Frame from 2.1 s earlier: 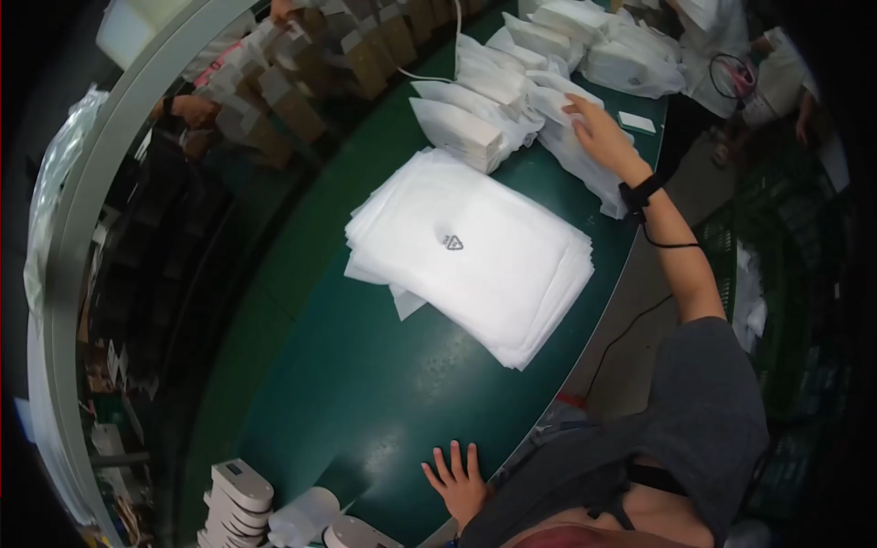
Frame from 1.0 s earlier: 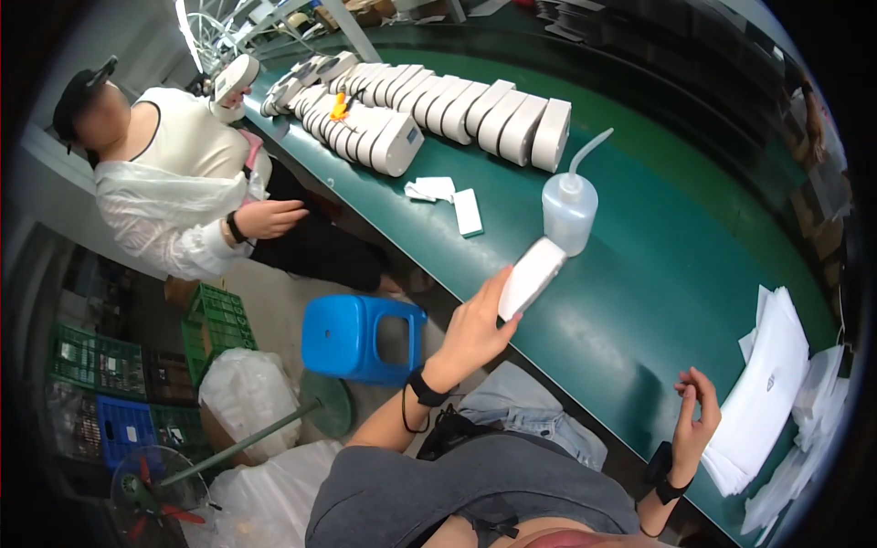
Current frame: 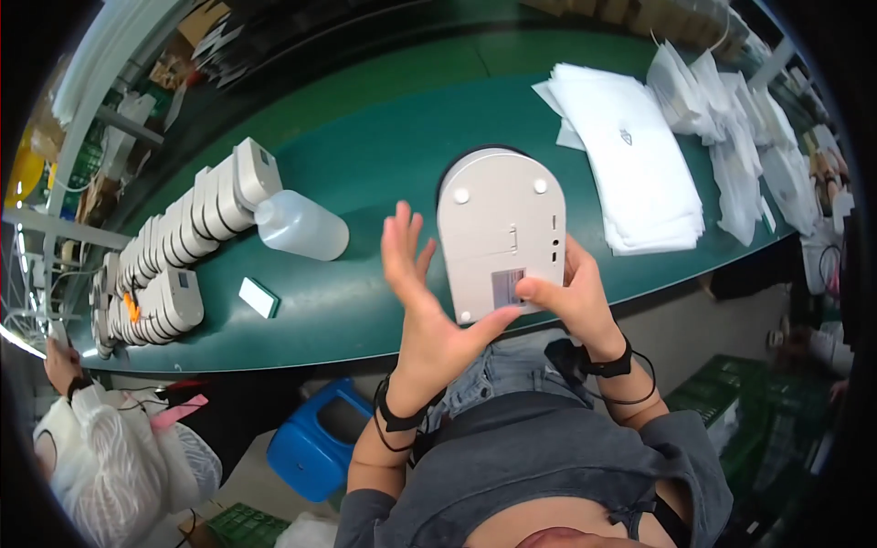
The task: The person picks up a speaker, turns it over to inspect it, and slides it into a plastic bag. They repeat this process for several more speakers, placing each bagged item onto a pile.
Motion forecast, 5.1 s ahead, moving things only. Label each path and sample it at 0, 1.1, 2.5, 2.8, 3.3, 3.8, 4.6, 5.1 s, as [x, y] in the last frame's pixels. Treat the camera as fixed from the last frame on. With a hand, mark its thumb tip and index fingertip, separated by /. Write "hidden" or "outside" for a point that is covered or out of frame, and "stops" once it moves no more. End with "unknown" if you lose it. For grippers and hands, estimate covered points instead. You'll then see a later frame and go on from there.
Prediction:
white speaker with black disc: [502, 233] [482, 285] [515, 269] [523, 258] [524, 253] [534, 249] [553, 246] [776, 256]
left hand: [502, 294]/[397, 215] [490, 302]/[438, 248] [426, 281]/[419, 234] [466, 272]/[422, 228] [501, 281]/[467, 221] [498, 283]/[473, 217] [471, 284]/[466, 238] [524, 302]/[526, 280]
right hand: [525, 278]/[526, 234] [538, 344]/[564, 281] [549, 323]/[538, 266] [546, 319]/[545, 262] [538, 314]/[553, 264] [546, 314]/[563, 261] [577, 328]/[600, 262] [753, 323]/[767, 268]

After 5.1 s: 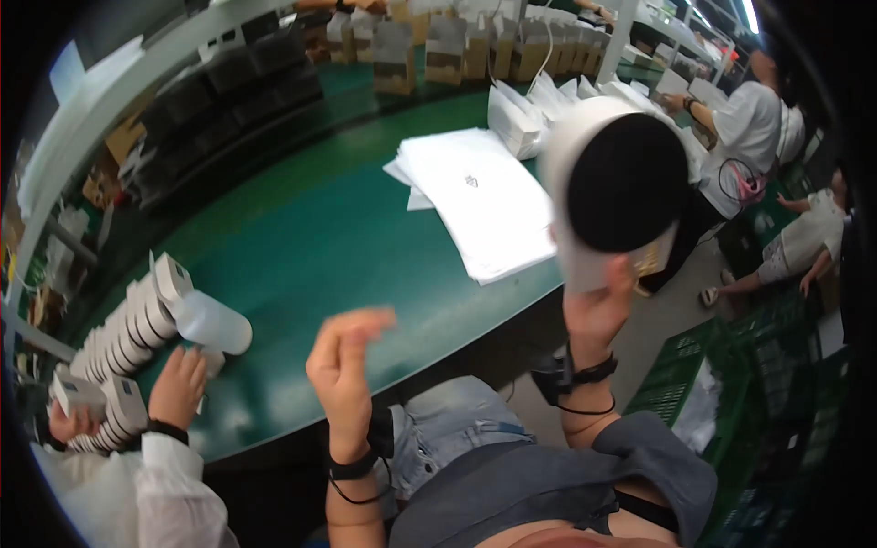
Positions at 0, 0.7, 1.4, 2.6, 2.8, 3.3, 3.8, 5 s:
white speaker with black disc: [617, 195] [424, 297] [418, 302] [603, 205] [571, 230] [567, 248] [555, 265] [594, 230]
left hand: [359, 326]/[363, 312] [403, 334]/[349, 263] [378, 333]/[331, 275] [409, 276]/[407, 267] [483, 265]/[485, 250] [495, 267]/[502, 252] [495, 269]/[496, 256] [524, 262]/[500, 212]
right hand: [616, 261]/[616, 210] [463, 339]/[458, 289] [455, 351]/[452, 298] [599, 247]/[616, 224] [592, 248]/[622, 229] [586, 269]/[601, 261] [576, 283]/[593, 259] [616, 264]/[590, 246]

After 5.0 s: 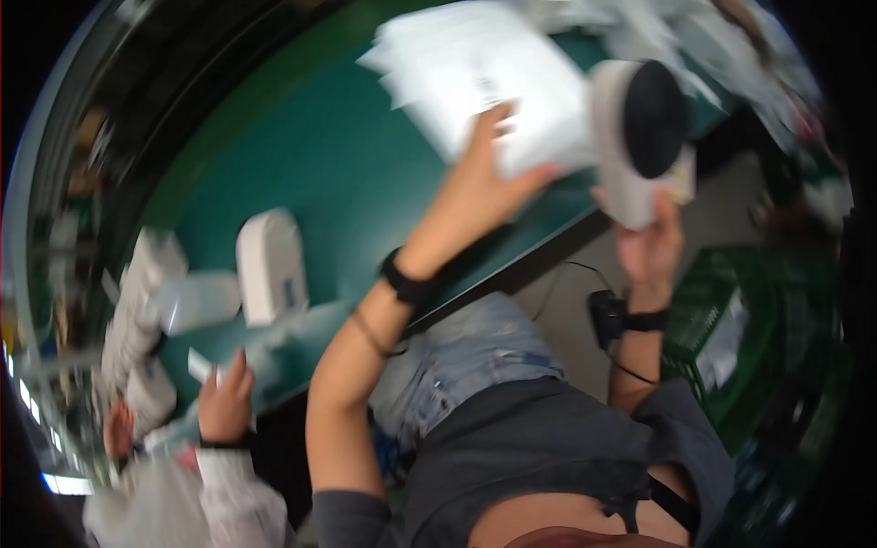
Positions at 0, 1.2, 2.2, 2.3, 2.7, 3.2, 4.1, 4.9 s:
white speaker with black disc: [641, 141] [415, 255] [559, 141] [471, 175] [342, 225] [380, 218] [647, 165] [617, 148]
translucent white plastic bag: [493, 93] [503, 116] [503, 116] [503, 116] [503, 116] [503, 116] [490, 102] [498, 128]
left hand: [547, 179]/[510, 111] [298, 218]/[376, 162] [368, 221]/[412, 135] [367, 231]/[421, 144] [309, 203]/[370, 152] [394, 322]/[298, 167] [524, 193]/[520, 181] [520, 137]/[510, 141]
right hand: [667, 192]/[634, 159] [459, 278]/[464, 226] [607, 200]/[578, 158] [558, 213]/[517, 170] [509, 274]/[489, 311] [486, 260]/[423, 227] [658, 210]/[636, 170] [633, 194]/[601, 160]

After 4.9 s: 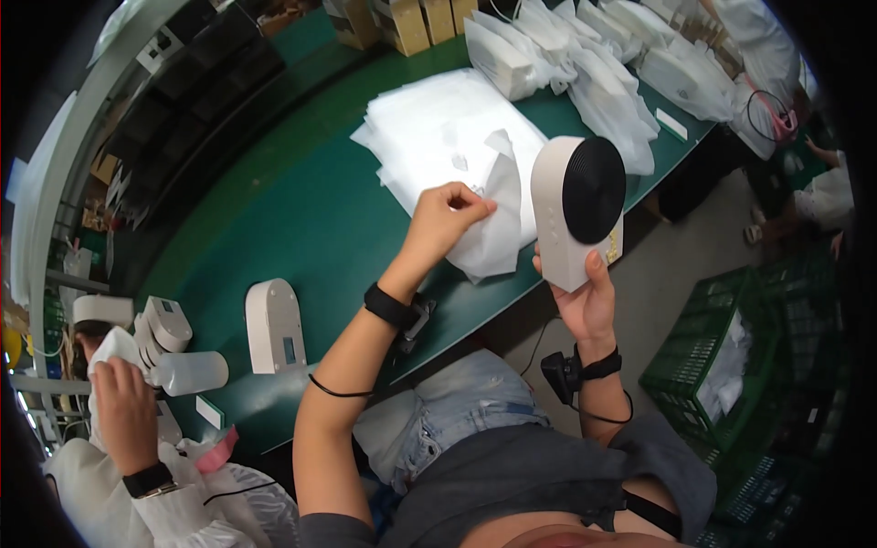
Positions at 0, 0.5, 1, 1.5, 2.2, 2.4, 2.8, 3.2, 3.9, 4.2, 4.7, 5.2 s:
white speaker with black disc: [578, 208] [533, 207] [517, 203] [513, 215] [559, 208] [533, 224] [465, 240] [502, 227] [491, 250] [497, 237] [429, 311] [399, 282]
translucent white plastic bag: [473, 199] [469, 204] [460, 195] [445, 222] [392, 225] [403, 222] [401, 291] [425, 285] [404, 308] [350, 284] [346, 266] [357, 273]
left hand: [490, 208]/[481, 212] [477, 214]/[474, 207] [486, 224]/[485, 226] [478, 232]/[483, 232] [335, 205]/[337, 201] [398, 232]/[403, 228] [363, 257]/[381, 246] [373, 302]/[386, 294] [355, 309]/[372, 306] [308, 283]/[323, 277] [360, 307]/[374, 284] [429, 310]/[432, 289]
right hand: [593, 251]/[566, 221] [558, 237]/[531, 216] [557, 235]/[503, 214] [544, 255]/[509, 218] [568, 255]/[565, 209] [560, 269]/[531, 219] [503, 274]/[473, 235] [533, 263]/[505, 222] [507, 293]/[507, 233] [517, 285]/[527, 226] [488, 299]/[446, 291] [448, 306]/[445, 275]

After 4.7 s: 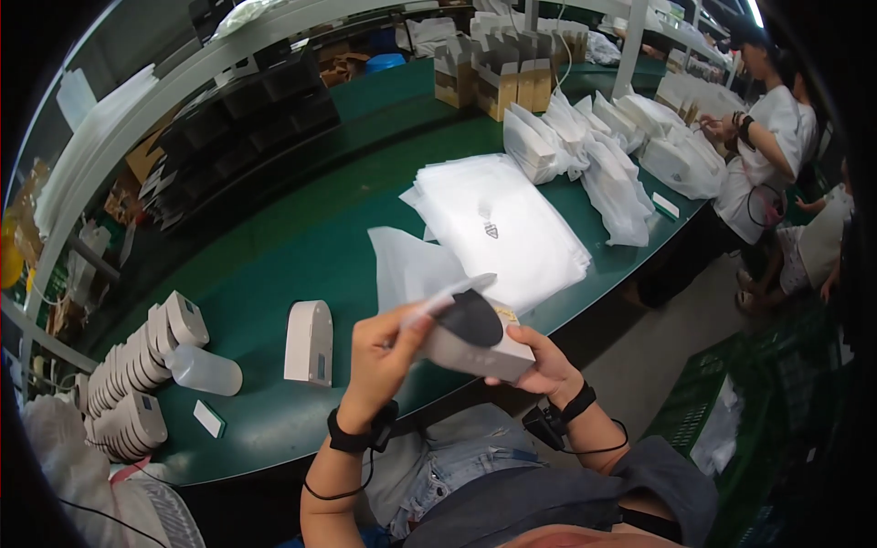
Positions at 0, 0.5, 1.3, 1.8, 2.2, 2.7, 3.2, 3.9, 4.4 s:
white speaker with black disc: [473, 333] [446, 313] [384, 325] [421, 421] [461, 389] [454, 391] [459, 350] [589, 185] [584, 182]
translucent white plastic bag: [418, 281] [411, 300] [381, 308] [441, 390] [447, 365] [458, 383] [460, 346] [589, 185] [585, 181]
left hand: [425, 315]/[436, 301] [472, 333]/[478, 314] [302, 268]/[313, 269] [405, 307]/[415, 284] [444, 367]/[482, 357] [420, 412]/[422, 365] [437, 343]/[417, 307] [298, 380]/[280, 355] [298, 351]/[266, 324]
right hand: [518, 331]/[479, 328] [480, 341]/[476, 318] [460, 340]/[454, 326] [474, 352]/[484, 341] [447, 373]/[452, 356] [481, 280]/[479, 282] [492, 353]/[475, 330] [585, 178]/[594, 161] [550, 269]/[545, 264]

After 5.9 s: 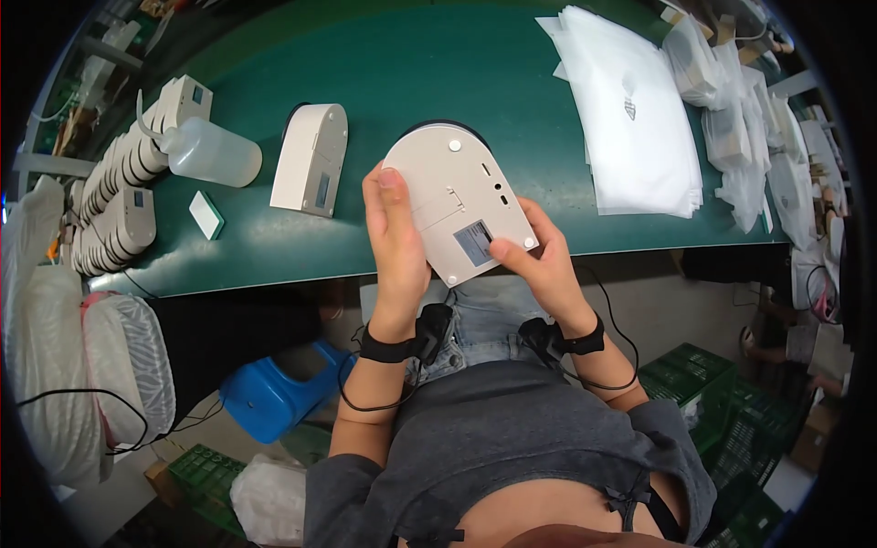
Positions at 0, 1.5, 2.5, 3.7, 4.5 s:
white speaker with black disc: [456, 200] [480, 191] [798, 234] [765, 210] [722, 185]
translucent white plastic bag: [632, 114] [632, 114] [632, 114] [644, 147] [662, 116]
left hand: [387, 174]/[409, 160] [338, 188]/[397, 136] [596, 179]/[588, 166] [644, 145]/[636, 150] [671, 164]/[662, 164]
right hand: [490, 250]/[495, 199] [510, 262]/[490, 213] [770, 279]/[772, 245] [740, 251]/[729, 222] [687, 221]/[672, 200]

